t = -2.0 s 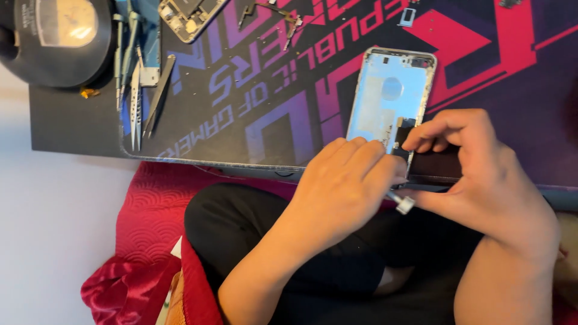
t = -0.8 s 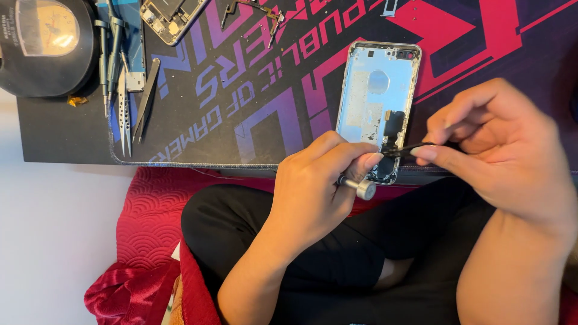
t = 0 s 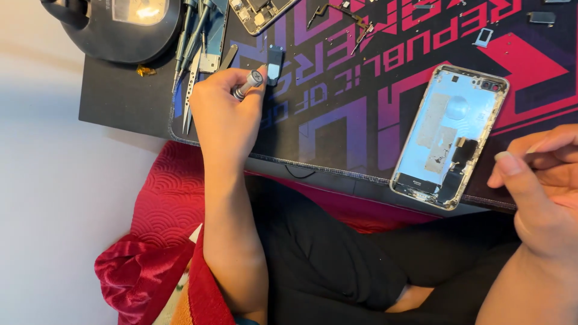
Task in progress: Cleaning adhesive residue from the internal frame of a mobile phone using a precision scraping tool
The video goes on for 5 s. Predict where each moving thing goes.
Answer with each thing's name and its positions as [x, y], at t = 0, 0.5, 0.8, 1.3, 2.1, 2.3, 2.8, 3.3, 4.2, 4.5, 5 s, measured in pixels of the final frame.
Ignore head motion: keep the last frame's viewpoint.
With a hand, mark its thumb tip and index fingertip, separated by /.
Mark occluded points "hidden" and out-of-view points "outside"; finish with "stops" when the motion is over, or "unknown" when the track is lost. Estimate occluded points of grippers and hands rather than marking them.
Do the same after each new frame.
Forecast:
precision screwdriver with silver cap: [246, 88] [248, 96] [355, 203] [427, 200] [448, 216] [449, 210] [454, 207] [447, 193] [428, 191] [326, 181] [242, 112]
empty phone housing with light blue interior: [450, 136] [450, 136] [450, 136] [455, 136] [453, 136] [459, 135] [459, 136] [463, 138] [459, 137] [457, 140] [462, 135]
left hand: [263, 74]/[258, 83] [269, 73]/[262, 77] [394, 196]/[391, 184] [434, 208]/[445, 189] [475, 231]/[506, 229] [471, 226]/[507, 225] [476, 223]/[492, 201] [475, 231]/[502, 193] [428, 206]/[441, 156] [355, 175]/[336, 115] [266, 106]/[254, 85]
right hand: [508, 163]/[540, 144] [520, 162]/[546, 142] [463, 225]/[533, 163] [448, 215]/[479, 162] [449, 214]/[476, 161] [463, 216]/[481, 158] [450, 209]/[478, 157] [449, 207]/[486, 164] [441, 210]/[475, 157] [452, 217]/[488, 160] [464, 217]/[489, 157]

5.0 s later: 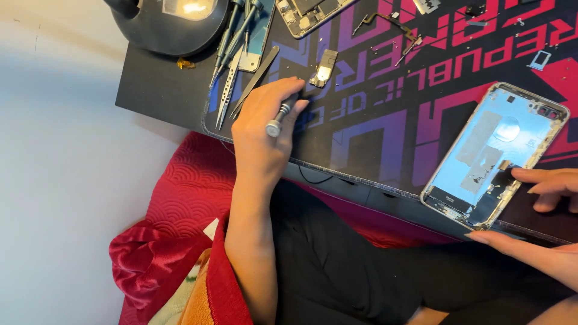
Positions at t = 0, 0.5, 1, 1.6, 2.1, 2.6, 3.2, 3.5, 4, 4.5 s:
precision screwdriver with silver cap: [284, 110] [263, 106] [267, 100] [277, 106] [307, 157] [430, 193] [421, 191] [422, 193] [441, 201] hidden
empty phone housing with light blue interior: [495, 156] [495, 154] [496, 154] [495, 155] [482, 157] [484, 162] [485, 161] [487, 161] [484, 161] [490, 164]
left hand: [307, 106]/[299, 85] [291, 99]/[282, 88] [291, 96]/[285, 84] [303, 99]/[293, 88] [354, 155]/[337, 134] [419, 201]/[434, 181] [423, 197]/[432, 170] [422, 200]/[437, 170] [452, 217]/[487, 205] [455, 204]/[470, 177]
right hand: [487, 240]/[520, 181] [485, 245]/[514, 182] [480, 241]/[505, 184] [482, 240]/[518, 182] [475, 237]/[528, 186] [477, 241]/[526, 188] [475, 244]/[524, 191] [476, 245]/[525, 191] [474, 235]/[521, 187] [476, 236]/[526, 192]

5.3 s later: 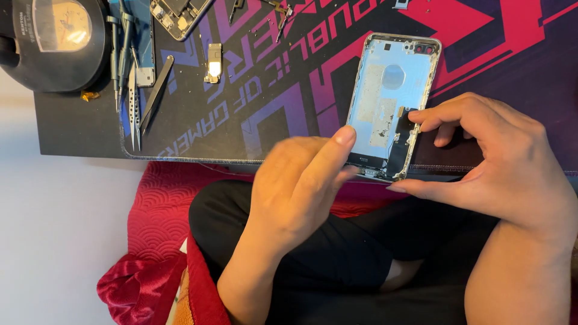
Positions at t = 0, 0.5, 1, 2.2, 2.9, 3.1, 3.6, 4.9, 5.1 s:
precision screwdriver with silver cap: hidden [318, 157] [151, 135] [156, 116] [125, 116] [129, 123] [123, 120] [290, 181] [316, 191]
empty phone housing with light blue interior: [391, 108] [393, 108] [400, 104] [411, 99] [414, 98] [419, 97] [418, 99] [394, 113] [394, 114]
left hand: [358, 167]/[349, 132] [336, 163]/[309, 125] [175, 122]/[155, 107] [180, 100]/[159, 95] [144, 99]/[134, 90] [143, 103]/[135, 93] [137, 101]/[134, 100] [351, 182]/[333, 164] [354, 185]/[346, 171]
right hand: [403, 186]/[418, 122] [404, 184]/[427, 126] [416, 185]/[435, 117] [422, 183]/[445, 112] [444, 156]/[440, 109] [427, 189]/[429, 120] [429, 192]/[427, 124] [407, 194]/[426, 132] [407, 194]/[426, 131]

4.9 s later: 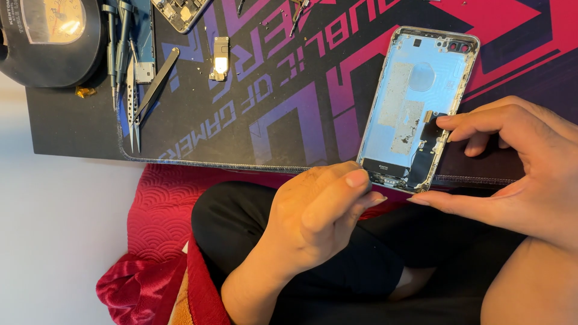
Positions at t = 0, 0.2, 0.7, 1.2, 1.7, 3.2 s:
precision screwdriver with silver cap: [306, 187] [334, 198] [377, 196] [369, 194] hidden [203, 156]
empty phone housing with light blue interior: [417, 110] [417, 111] [415, 111] [413, 112] [415, 109] [425, 120]
left hand: [372, 188]/[359, 173] [375, 192]/[372, 180] [405, 211]/[423, 204] [402, 197]/[402, 189] [396, 203]/[401, 169] [244, 141]/[223, 116]
right hand: [429, 199]/[455, 133] [428, 198]/[455, 132] [428, 191]/[451, 134] [422, 191]/[450, 136] [424, 190]/[447, 129] [447, 213]/[483, 131]

